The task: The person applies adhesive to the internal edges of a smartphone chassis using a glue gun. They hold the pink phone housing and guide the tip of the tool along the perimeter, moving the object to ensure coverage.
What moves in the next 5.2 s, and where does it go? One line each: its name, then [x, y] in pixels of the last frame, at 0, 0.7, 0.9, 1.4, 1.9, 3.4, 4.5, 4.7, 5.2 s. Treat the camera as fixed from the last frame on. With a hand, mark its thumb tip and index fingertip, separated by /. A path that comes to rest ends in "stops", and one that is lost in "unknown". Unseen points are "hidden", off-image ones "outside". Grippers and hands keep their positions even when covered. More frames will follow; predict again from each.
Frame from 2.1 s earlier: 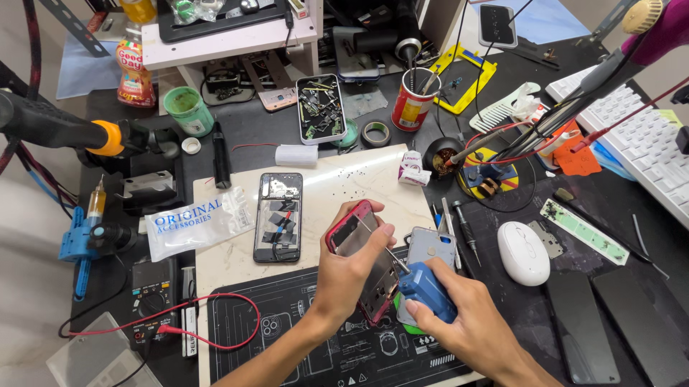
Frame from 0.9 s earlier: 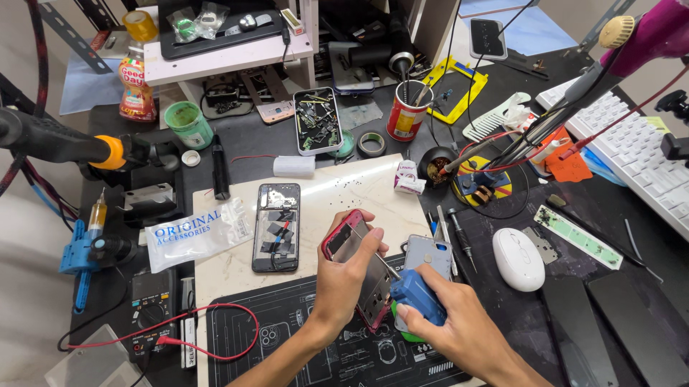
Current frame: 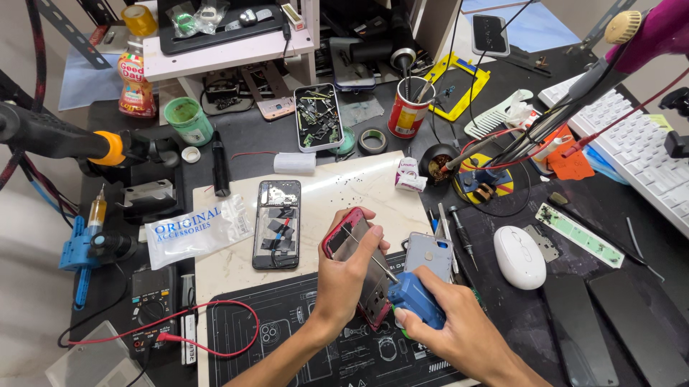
blue handheld tool with thin metal tip: [417, 299] [416, 302] [416, 303] [416, 300] [409, 306] [400, 307] [399, 308] [402, 303] [400, 311]
right hand: [399, 315]/[406, 295] [400, 318]/[405, 293] [399, 319]/[404, 296] [398, 314]/[402, 289] [394, 322]/[397, 300] [384, 324]/[396, 285] [382, 326]/[395, 287] [386, 320]/[397, 284] [384, 331]/[391, 287]

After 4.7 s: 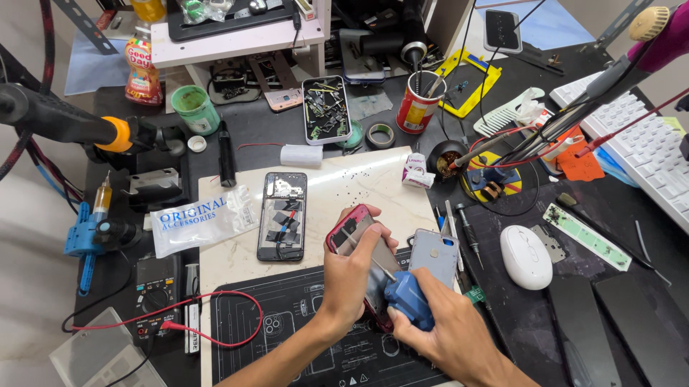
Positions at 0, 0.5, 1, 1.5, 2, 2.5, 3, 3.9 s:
pink phone housing: [368, 266] [370, 266] [372, 267] [372, 270] [372, 269] [370, 268] [371, 269] [381, 282]
blue handheld tool with thin metal tip: [409, 299] [407, 306] [404, 308] [423, 294] [419, 297] [420, 299] [421, 300] [442, 292]
left hand: [378, 226]/[377, 214] [379, 227]/[379, 214] [387, 230]/[386, 216] [390, 228]/[388, 215] [388, 230]/[387, 217] [391, 232]/[388, 218] [392, 232]/[388, 219] [368, 227]/[401, 234]
right hand: [393, 315]/[404, 280] [391, 326]/[398, 283] [392, 327]/[398, 285] [404, 309]/[414, 274] [402, 316]/[411, 277] [402, 317]/[411, 275] [404, 319]/[414, 275] [427, 290]/[412, 263]

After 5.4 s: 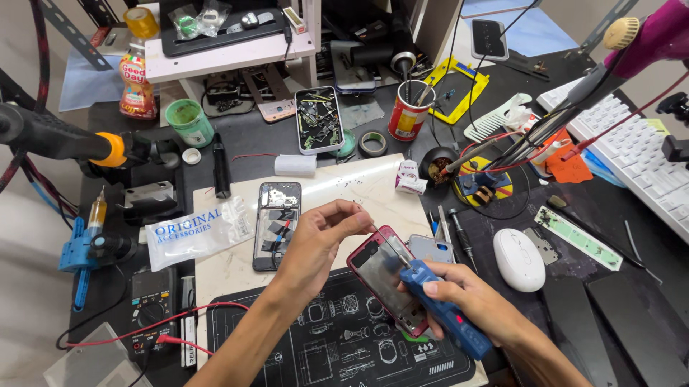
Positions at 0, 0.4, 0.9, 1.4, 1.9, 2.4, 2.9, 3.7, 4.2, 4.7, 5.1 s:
pink phone housing: [391, 279] [395, 283] [402, 289] [402, 293] [410, 293] [414, 288] [421, 288] [427, 293] [426, 284] [423, 277] [412, 282]
blue handheld tool with thin metal tip: [444, 306] [445, 306] [458, 309] [460, 312] [466, 310] [466, 308] [473, 306] [489, 307] [487, 300] [482, 296] [464, 305]
left hand: [364, 219]/[367, 220] [356, 215]/[361, 215] [325, 196]/[334, 202] [343, 214]/[348, 201] [358, 241]/[359, 231] [360, 235]/[363, 223] [362, 243]/[364, 235] [360, 230]/[361, 232] [359, 212]/[355, 224] [361, 220]/[349, 238] [368, 228]/[407, 224]
right hand: [427, 286]/[402, 290] [425, 288]/[407, 289] [433, 296]/[414, 292] [440, 296]/[419, 292] [440, 302]/[416, 286] [439, 298]/[421, 284] [449, 304]/[429, 280] [481, 291]/[443, 296] [480, 274]/[441, 285] [478, 256]/[435, 278] [465, 259]/[421, 280]

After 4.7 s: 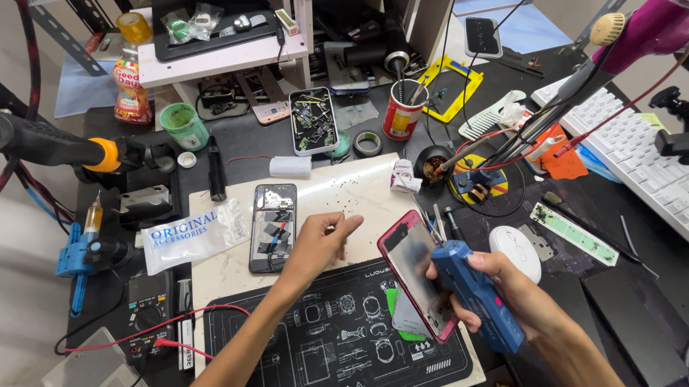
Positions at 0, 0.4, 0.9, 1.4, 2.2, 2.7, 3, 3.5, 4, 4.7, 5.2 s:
pink phone housing: [418, 276] [407, 282] [369, 276] [366, 283] [369, 286] [358, 279] [362, 284] [359, 280] [352, 268] [354, 276] [358, 279]
blue handheld tool with thin metal tip: [476, 295] [458, 304] [427, 297] [430, 289] [427, 293] [443, 279] [447, 288] [432, 301] [441, 278] [433, 287] [428, 287]
left hand: [356, 221]/[344, 239] [362, 228]/[401, 224] [390, 247]/[380, 211] [387, 241]/[390, 219] [398, 247]/[397, 227] [388, 239]/[384, 219] [375, 243]/[405, 236] [360, 228]/[399, 249] [373, 229]/[381, 225] [394, 247]/[389, 218] [395, 245]/[392, 221]
right hand: [472, 254]/[430, 277] [459, 258]/[416, 280] [413, 314]/[402, 275] [414, 304]/[424, 269] [412, 310]/[420, 266] [426, 294]/[435, 259] [442, 288]/[423, 243] [420, 307]/[408, 239] [428, 285]/[420, 265] [413, 301]/[422, 267] [413, 304]/[416, 266]

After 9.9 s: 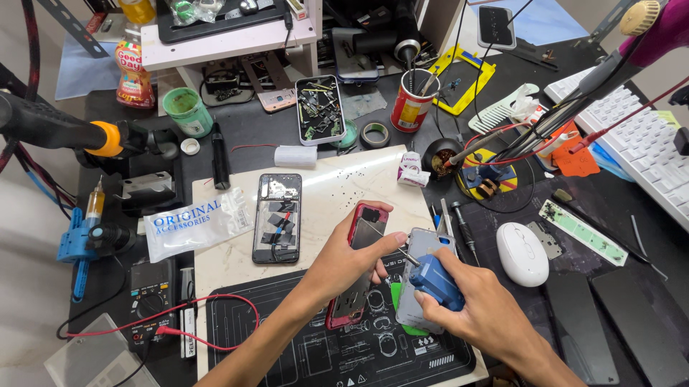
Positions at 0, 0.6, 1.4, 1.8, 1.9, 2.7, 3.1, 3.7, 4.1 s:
pink phone housing: [358, 268] [357, 267] [356, 267] [356, 266] [355, 267] [357, 268] [357, 268] [371, 270] [390, 261]
blue handheld tool with thin metal tip: [436, 282] [435, 282] [433, 284] [432, 288] [432, 287] [434, 284] [433, 285] [455, 283] [444, 298]
left hand: [403, 238]/[393, 215] [401, 235]/[391, 213] [400, 238]/[389, 215] [400, 237]/[390, 214] [400, 237]/[389, 214] [401, 236]/[390, 214] [403, 238]/[389, 214] [403, 238]/[400, 222] [395, 229]/[399, 200]
right hand: [421, 298]/[427, 257] [420, 298]/[427, 258] [418, 302]/[425, 259] [416, 304]/[425, 262] [417, 303]/[424, 262] [415, 298]/[426, 258] [416, 301]/[424, 261] [444, 265]/[422, 254] [443, 256]/[402, 274]

